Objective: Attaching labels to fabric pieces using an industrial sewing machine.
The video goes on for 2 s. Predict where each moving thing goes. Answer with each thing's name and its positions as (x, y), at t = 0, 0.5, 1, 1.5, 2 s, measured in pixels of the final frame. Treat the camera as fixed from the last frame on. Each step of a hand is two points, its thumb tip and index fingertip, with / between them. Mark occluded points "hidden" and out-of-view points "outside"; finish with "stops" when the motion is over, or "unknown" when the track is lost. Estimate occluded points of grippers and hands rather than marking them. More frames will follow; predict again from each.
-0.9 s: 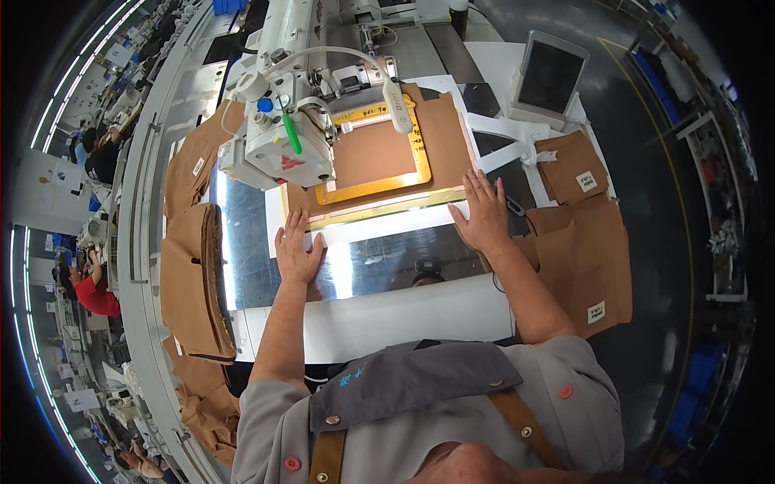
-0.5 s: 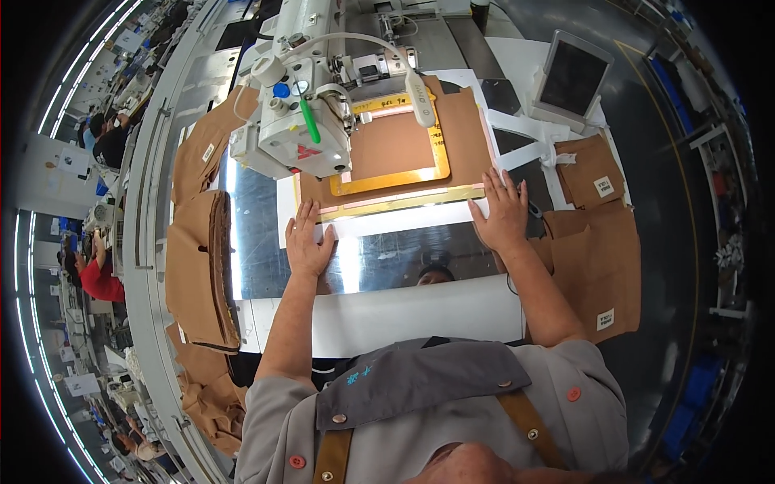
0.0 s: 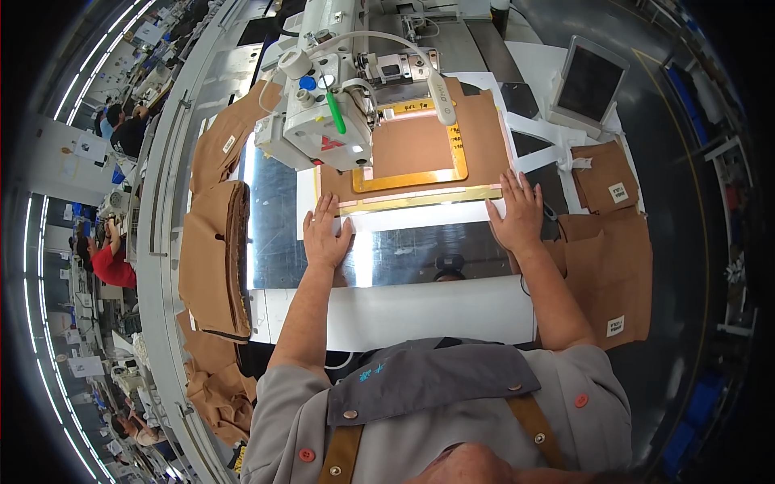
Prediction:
left hand: (346, 222)/(334, 196) (341, 221)/(330, 197) (332, 224)/(317, 199) stops

